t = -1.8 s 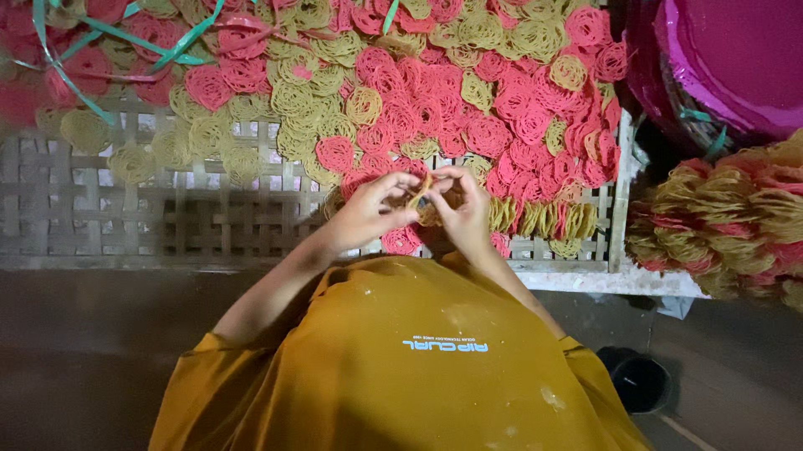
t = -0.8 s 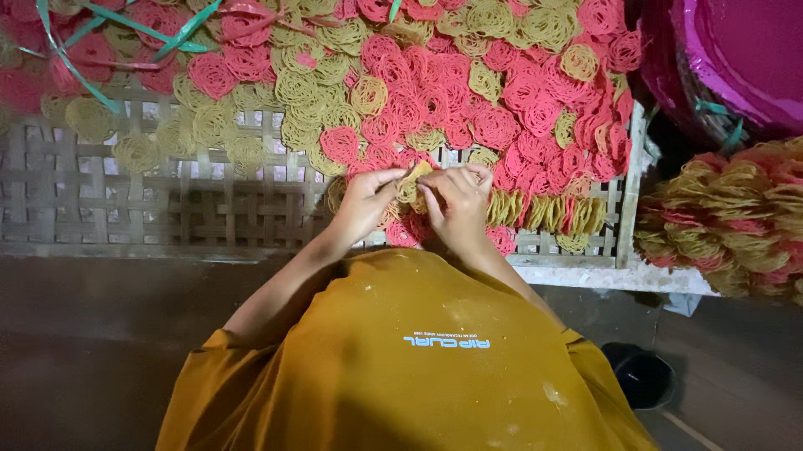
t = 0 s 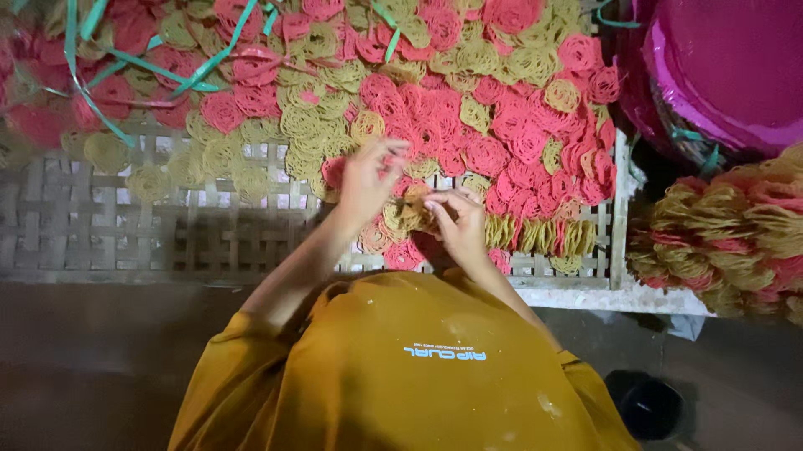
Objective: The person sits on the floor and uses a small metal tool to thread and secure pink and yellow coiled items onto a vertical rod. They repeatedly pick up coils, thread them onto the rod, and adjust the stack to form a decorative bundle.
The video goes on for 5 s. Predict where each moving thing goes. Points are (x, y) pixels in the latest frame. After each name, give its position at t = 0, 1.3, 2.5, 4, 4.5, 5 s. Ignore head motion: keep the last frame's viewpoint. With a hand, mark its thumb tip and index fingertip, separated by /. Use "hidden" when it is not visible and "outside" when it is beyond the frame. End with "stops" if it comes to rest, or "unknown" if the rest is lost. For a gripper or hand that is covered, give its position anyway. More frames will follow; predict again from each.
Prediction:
left hand: (406, 157)/(409, 143) (386, 194)/(388, 168) (385, 195)/(393, 169) (308, 123)/(284, 94) (337, 142)/(345, 128) (374, 168)/(384, 150)
right hand: (426, 202)/(424, 199) (402, 198)/(406, 195) (405, 204)/(403, 196) (431, 195)/(431, 193) (426, 192)/(422, 185) (412, 188)/(413, 184)

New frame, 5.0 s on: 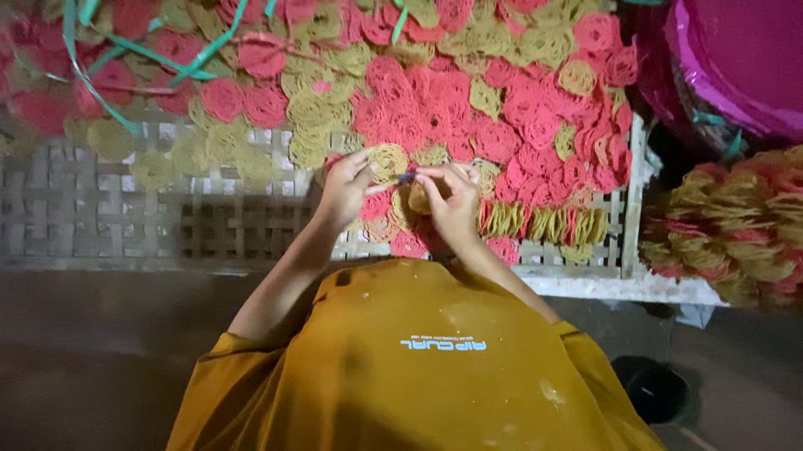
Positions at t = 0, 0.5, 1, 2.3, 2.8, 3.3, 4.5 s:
yellow coil: (388, 163) (399, 179) (406, 182) hidden hidden hidden hidden
pink coil: hidden hidden hidden hidden (390, 163) (393, 149) (411, 178)
left hand: (380, 156)/(390, 137) (391, 175)/(403, 158) (392, 180)/(408, 172) (381, 155)/(394, 120) (386, 165)/(391, 143) (376, 139)/(388, 121) (402, 178)/(413, 162)
right hand: (418, 176)/(420, 172) (412, 186)/(414, 180) (408, 192)/(409, 185) (428, 187)/(433, 185) (431, 183)/(435, 184) (431, 179)/(432, 177) (413, 184)/(417, 182)

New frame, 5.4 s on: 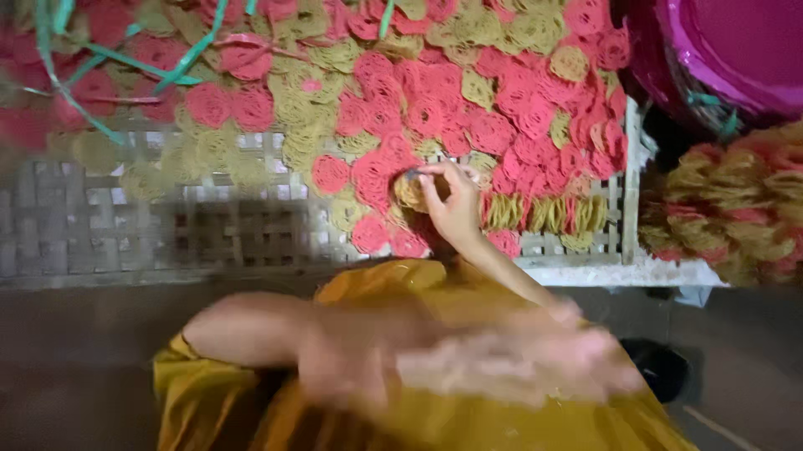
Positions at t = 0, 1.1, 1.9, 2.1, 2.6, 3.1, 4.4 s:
pink coil: hidden (382, 171) (398, 178) (398, 181) (405, 188) (418, 196) hidden
left hand: (426, 381)/(518, 344) (379, 174)/(386, 158) (381, 192)/(392, 169) (383, 187)/(392, 168) (391, 178)/(397, 173) (417, 136)/(434, 113) (356, 140)/(367, 114)
right hand: (424, 177)/(424, 173) (408, 183)/(415, 184) (403, 182)/(410, 185) (403, 182)/(410, 185) (428, 186)/(421, 179) (426, 184)/(419, 176) (409, 151)/(411, 145)

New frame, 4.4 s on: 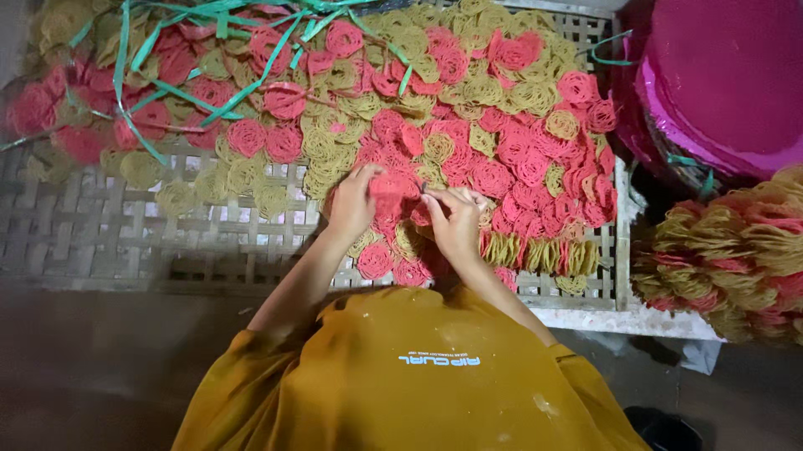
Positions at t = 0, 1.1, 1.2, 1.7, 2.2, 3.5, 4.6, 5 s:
string of yellow and pink coils: (514, 252) (514, 253) (515, 253) (515, 259) (484, 259) (458, 217) (437, 229) (445, 222)
pink coil: (393, 190) (405, 189) (410, 193) (415, 225) hidden hidden hidden hidden
left hand: (373, 180)/(385, 159) (403, 195)/(402, 179) (407, 203)/(406, 185) (403, 215)/(409, 210) (376, 212)/(385, 208) (345, 168)/(340, 165) (454, 201)/(465, 203) (452, 196)/(459, 187)
right hand: (420, 192)/(422, 188) (418, 196)/(425, 196) (416, 196)/(425, 196) (424, 218)/(420, 205) (625, 289)/(625, 269) (589, 210)/(589, 211) (473, 194)/(469, 179) (474, 186)/(476, 185)

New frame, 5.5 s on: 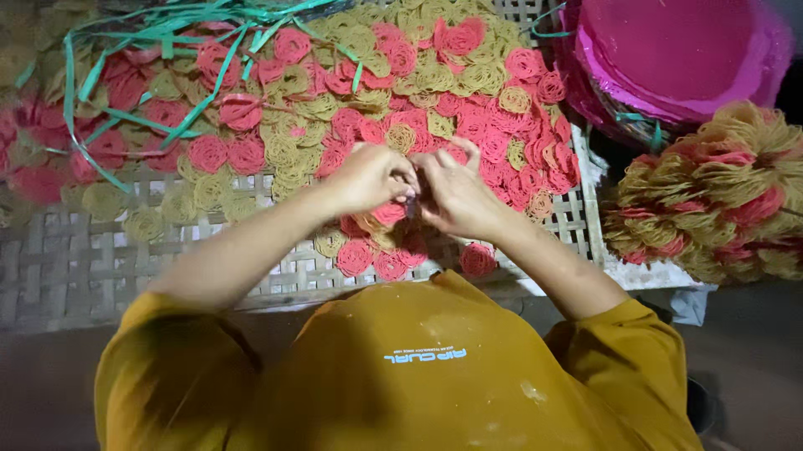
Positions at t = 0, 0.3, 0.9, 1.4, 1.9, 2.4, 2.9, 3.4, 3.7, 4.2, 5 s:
string of yellow and pink coils: (399, 219) (399, 214) (394, 201) (407, 187) (401, 195) (407, 205) (414, 211) (413, 210) (414, 204) (414, 208) (410, 201)
left hand: (405, 193)/(413, 188) (418, 180)/(428, 175) (378, 170)/(364, 164) (380, 139)/(377, 132) (407, 158)/(409, 142) (421, 167)/(418, 159) (411, 187)/(412, 173) (416, 181)/(418, 174) (420, 168)/(423, 169) (426, 176)/(434, 162) (427, 169)/(433, 162)
right hand: (416, 204)/(410, 161) (408, 189)/(405, 182) (423, 202)/(419, 201) (439, 147)/(437, 144) (425, 160)/(419, 156) (418, 163)/(411, 159) (423, 180)/(414, 172) (433, 162)/(425, 159) (434, 158)/(423, 138) (435, 173)/(440, 166) (438, 148)/(434, 139)

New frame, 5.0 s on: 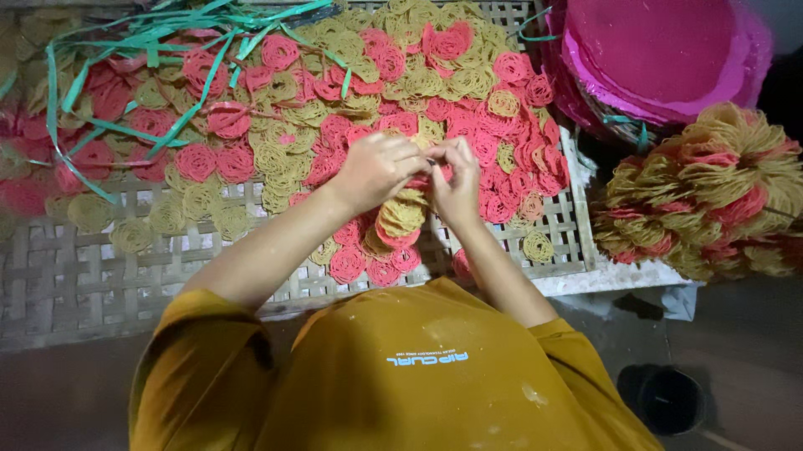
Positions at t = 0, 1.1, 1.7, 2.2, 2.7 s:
string of yellow and pink coils: (401, 207) (392, 210) (393, 198) (400, 200) (508, 215)
left hand: (418, 175)/(424, 167) (407, 172)/(412, 163) (386, 165)/(378, 159) (383, 146)/(415, 167) (471, 227)/(476, 186)
right hand: (428, 153)/(424, 145) (408, 183)/(398, 174) (415, 187)/(416, 181) (415, 187)/(422, 174) (585, 224)/(541, 197)

